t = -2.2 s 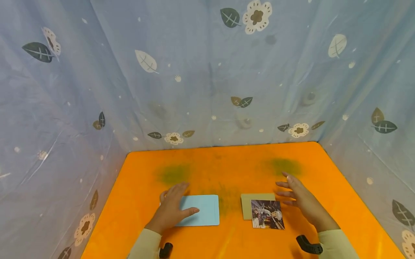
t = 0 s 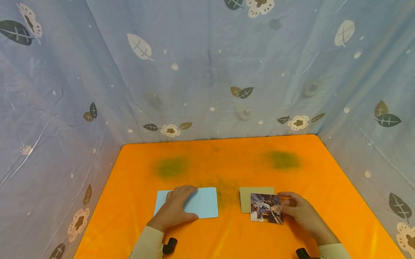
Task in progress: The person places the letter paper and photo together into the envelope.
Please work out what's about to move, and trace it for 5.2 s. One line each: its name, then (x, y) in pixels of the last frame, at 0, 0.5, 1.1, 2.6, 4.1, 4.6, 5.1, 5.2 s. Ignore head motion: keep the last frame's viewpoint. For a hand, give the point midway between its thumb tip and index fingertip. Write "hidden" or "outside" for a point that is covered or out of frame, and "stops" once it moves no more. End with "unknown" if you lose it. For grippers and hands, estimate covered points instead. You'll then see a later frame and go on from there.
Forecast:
printed photo: (267, 208) (267, 208) (268, 205) (254, 196) (236, 197) (231, 199) stops
right hand: (280, 201) (282, 202) (284, 197) (267, 193) (246, 193) (241, 195) stops

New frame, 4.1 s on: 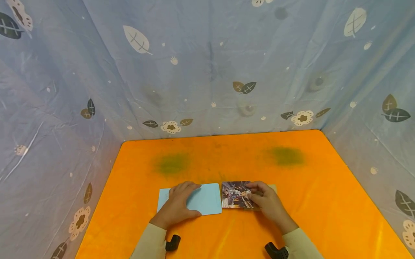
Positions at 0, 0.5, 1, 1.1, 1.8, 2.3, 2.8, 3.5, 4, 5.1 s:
printed photo: (238, 195) (233, 197) (232, 198) (233, 198) (227, 200) (227, 200) (225, 201) (222, 201) (221, 200) hidden
right hand: (248, 191) (244, 193) (241, 194) (241, 194) (240, 192) (239, 195) (231, 197) (227, 197) (228, 196) (238, 185)

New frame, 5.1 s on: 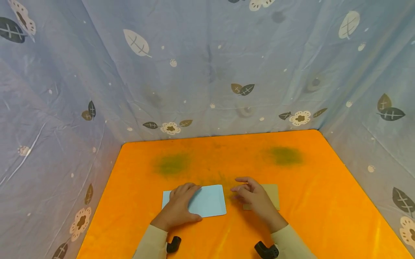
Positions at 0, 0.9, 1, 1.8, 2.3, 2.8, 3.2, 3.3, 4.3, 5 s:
left hand: (203, 204) (195, 205) (193, 205) (188, 205) stops
right hand: (237, 184) (279, 171) (282, 172) (285, 175) (283, 178) (279, 185) (274, 188) stops

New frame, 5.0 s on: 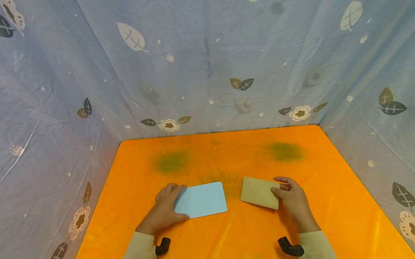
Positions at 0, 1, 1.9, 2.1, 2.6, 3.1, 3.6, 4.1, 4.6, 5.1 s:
folded tan letter paper: (261, 193) (256, 190) (248, 190) (245, 191) (239, 194) (239, 194) (238, 195) (238, 196) (236, 196) (235, 194)
right hand: (274, 184) (268, 185) (259, 185) (257, 186) (251, 189) (250, 189) (248, 190) (247, 190) stops

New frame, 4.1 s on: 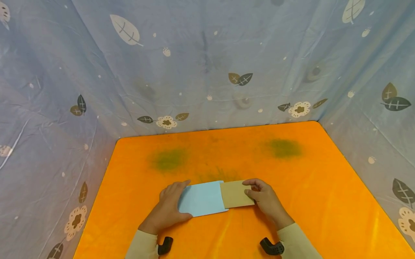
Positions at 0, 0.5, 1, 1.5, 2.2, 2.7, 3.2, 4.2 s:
folded tan letter paper: (237, 194) (235, 194) (234, 192) (227, 194) (227, 196) (227, 197) (224, 197) hidden
right hand: (246, 188) (244, 188) (243, 187) (236, 189) (230, 191) (235, 192) (228, 192) (225, 194)

